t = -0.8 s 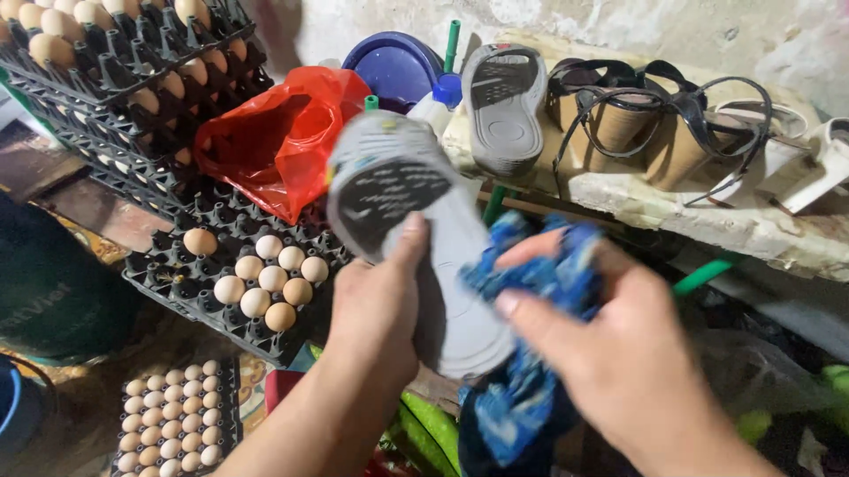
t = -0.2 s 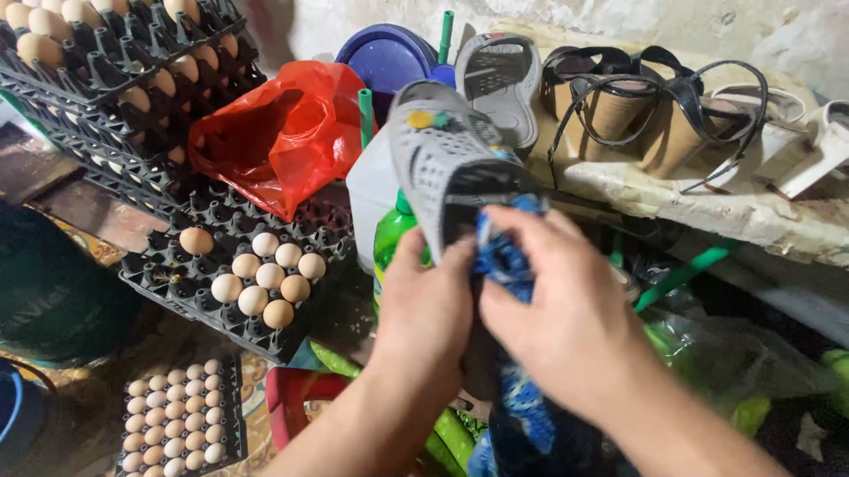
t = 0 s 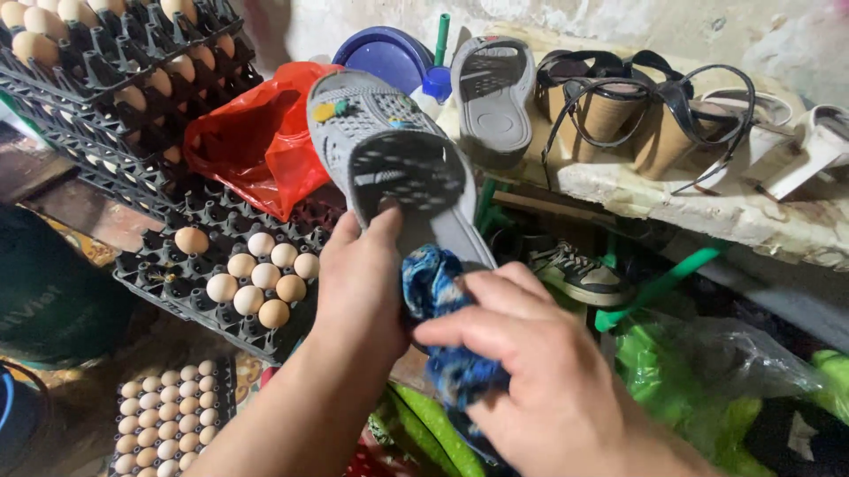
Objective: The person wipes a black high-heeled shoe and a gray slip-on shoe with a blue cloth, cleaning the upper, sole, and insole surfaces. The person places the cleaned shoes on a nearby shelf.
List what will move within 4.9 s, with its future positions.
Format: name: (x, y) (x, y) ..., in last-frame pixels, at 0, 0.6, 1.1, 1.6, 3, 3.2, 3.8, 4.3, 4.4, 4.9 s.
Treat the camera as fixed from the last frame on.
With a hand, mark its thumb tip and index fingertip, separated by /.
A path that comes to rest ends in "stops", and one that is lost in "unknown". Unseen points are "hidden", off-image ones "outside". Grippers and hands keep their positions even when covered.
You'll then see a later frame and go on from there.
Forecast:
gray slip-on sandal with charms: (405, 192) (408, 213) (479, 206) (588, 257) (604, 145) (605, 139) (599, 149) stops
blue patterned cloth: (448, 325) (535, 346) (545, 387) (593, 458) (586, 313) (585, 329) (601, 379) (627, 380) (628, 380) (591, 364)
black and beige sneaker: hidden hidden hidden hidden hidden hidden (516, 263) (513, 281) (514, 282) (521, 286)
left hand: (385, 218)/(397, 205) (368, 205)/(391, 210) (451, 199)/(460, 221) (581, 333)/(554, 258) (612, 201)/(552, 174) (606, 198)/(549, 173) (495, 282)/(492, 278) (516, 293)/(506, 256) (512, 280)/(502, 270) (522, 280)/(522, 277)
right hand: (449, 377)/(424, 339) (586, 312)/(562, 271) (541, 315)/(518, 279) (660, 382)/(603, 338) (624, 224)/(611, 232) (618, 247)/(611, 245) (629, 314)/(612, 320) (643, 330)/(631, 342) (648, 331)/(635, 341) (607, 312)/(593, 319)

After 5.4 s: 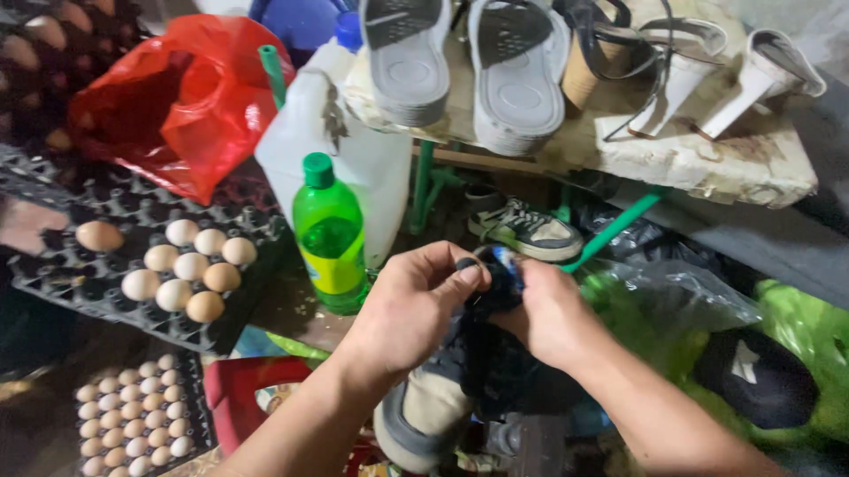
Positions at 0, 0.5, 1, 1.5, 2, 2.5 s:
blue patterned cloth: (511, 338) (563, 279) (582, 292) (510, 246) (518, 283) (524, 304)
black and beige sneaker: (438, 371) (481, 356) (414, 334) (417, 333) (415, 315) (435, 330)
left hand: (476, 275)/(487, 282) (372, 318)/(450, 339) (388, 334)/(419, 337) (409, 414)/(444, 292) (383, 433)/(414, 272) (392, 456)/(419, 287)
right hand: (470, 316)/(476, 281) (539, 246)/(548, 210) (643, 187)/(633, 191) (517, 161)/(514, 116) (523, 168)/(516, 135) (561, 198)/(545, 148)

